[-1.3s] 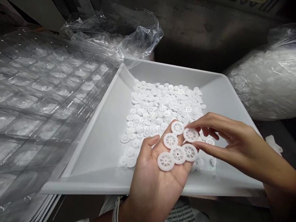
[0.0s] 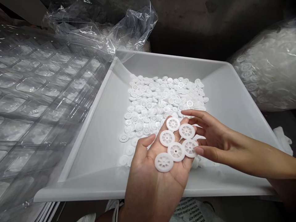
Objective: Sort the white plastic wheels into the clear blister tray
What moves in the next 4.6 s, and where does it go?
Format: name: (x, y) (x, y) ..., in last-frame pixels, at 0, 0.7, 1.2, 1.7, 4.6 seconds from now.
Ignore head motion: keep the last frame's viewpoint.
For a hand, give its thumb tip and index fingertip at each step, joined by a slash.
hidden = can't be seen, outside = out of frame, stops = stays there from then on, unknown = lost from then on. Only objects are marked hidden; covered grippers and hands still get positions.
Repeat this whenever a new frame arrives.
handful of white plastic wheels: (176, 144) (176, 144) (176, 143) (178, 144) (202, 155)
left hand: (159, 129)/(173, 118) (159, 126)/(174, 116) (158, 129)/(171, 116) (160, 129)/(176, 113) (210, 161)/(169, 101)
right hand: (193, 148)/(182, 115) (194, 146)/(180, 113) (195, 132)/(187, 108) (192, 146)/(186, 112) (234, 138)/(205, 110)

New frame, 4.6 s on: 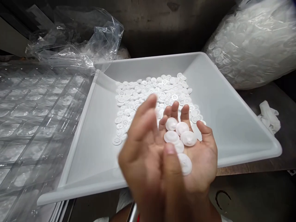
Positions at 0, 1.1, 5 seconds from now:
handful of white plastic wheels: (179, 141) (169, 146) hidden
left hand: (169, 141)/(120, 99) (150, 134)/(150, 119) unknown
right hand: (199, 119)/(179, 101) (191, 116)/(188, 121) (187, 127)/(181, 123)

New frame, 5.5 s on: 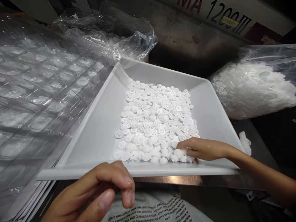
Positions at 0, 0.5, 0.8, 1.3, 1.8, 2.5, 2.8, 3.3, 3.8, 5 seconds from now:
handful of white plastic wheels: (187, 152) (190, 146) (172, 138) (168, 138) (178, 149) (175, 143) (174, 143) (174, 143) (174, 141) (167, 132)
white plastic gear wheel: hidden hidden hidden hidden hidden hidden hidden hidden (179, 144) (180, 131)
white plastic gear wheel: hidden hidden hidden hidden (203, 128) (207, 117) (196, 120) (189, 124) (186, 124) (176, 118)
right hand: (180, 157)/(181, 157) (182, 141)/(182, 148) (179, 140)/(162, 136) (181, 124)/(173, 121) (182, 136)/(173, 119) (196, 121)/(187, 109) (194, 127)/(185, 112) (186, 134)/(182, 113) (189, 135)/(184, 110) (183, 134)/(182, 137)

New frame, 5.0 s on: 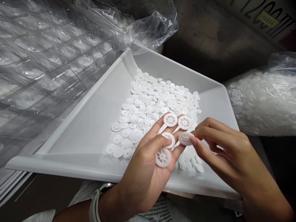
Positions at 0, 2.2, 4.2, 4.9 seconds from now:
handful of white plastic wheels: (170, 136) (172, 137) (174, 130) (176, 132)
white plastic gear wheel: (186, 139) (236, 148) hidden hidden
left hand: (178, 134)/(169, 112) (167, 128)/(171, 113) (173, 136)/(174, 112) (173, 135)/(172, 112)
right hand: (189, 143)/(188, 146) (240, 138)/(222, 146) (186, 194)/(187, 184) unknown

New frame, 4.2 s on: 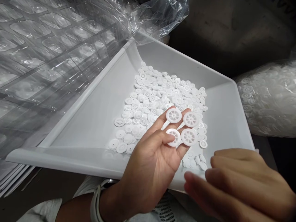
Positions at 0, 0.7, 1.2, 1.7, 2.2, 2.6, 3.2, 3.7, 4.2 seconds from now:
handful of white plastic wheels: (181, 127) (183, 129) (186, 130) (189, 133) (187, 137) (186, 137) (191, 141) (197, 143) (192, 139)
white plastic gear wheel: (191, 120) (192, 121) (195, 122) (199, 125) (199, 124) (204, 128) (204, 134) (210, 138) (204, 134)
left hand: (181, 133)/(181, 108) (181, 132)/(179, 108) (181, 134)/(185, 110) (184, 131)/(192, 110) (184, 132)/(189, 114) (182, 134)/(186, 116) (194, 138)/(205, 119) (200, 139)/(212, 117) (183, 128)/(193, 117)

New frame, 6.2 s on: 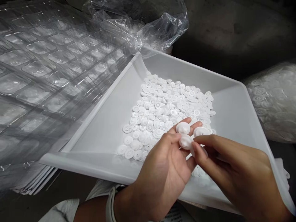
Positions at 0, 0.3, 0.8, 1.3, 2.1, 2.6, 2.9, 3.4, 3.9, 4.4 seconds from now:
handful of white plastic wheels: (189, 136) (187, 135) (187, 136) (186, 138) (187, 140) (188, 145) (192, 145) (190, 145) (186, 142) (193, 156)
white plastic gear wheel: (202, 133) (199, 131) (199, 131) (197, 132) (204, 135) (209, 141) (207, 141) (208, 146) (213, 146) (221, 155)
left hand: (183, 130)/(192, 120) (189, 135)/(192, 118) (177, 128)/(189, 117) (175, 122)/(189, 115) (181, 127)/(189, 117) (183, 130)/(185, 118) (200, 137)/(200, 119) (204, 142)/(204, 120) (206, 142)/(203, 137) (223, 165)/(208, 168)
right hand: (194, 147)/(193, 149) (203, 158)/(193, 150) (201, 160)/(188, 158) (201, 139)/(199, 129) (203, 144)/(202, 131) (202, 148)/(209, 130) (202, 151)/(207, 134) (205, 155)/(205, 139) (209, 151)/(211, 139) (212, 162)/(216, 146)

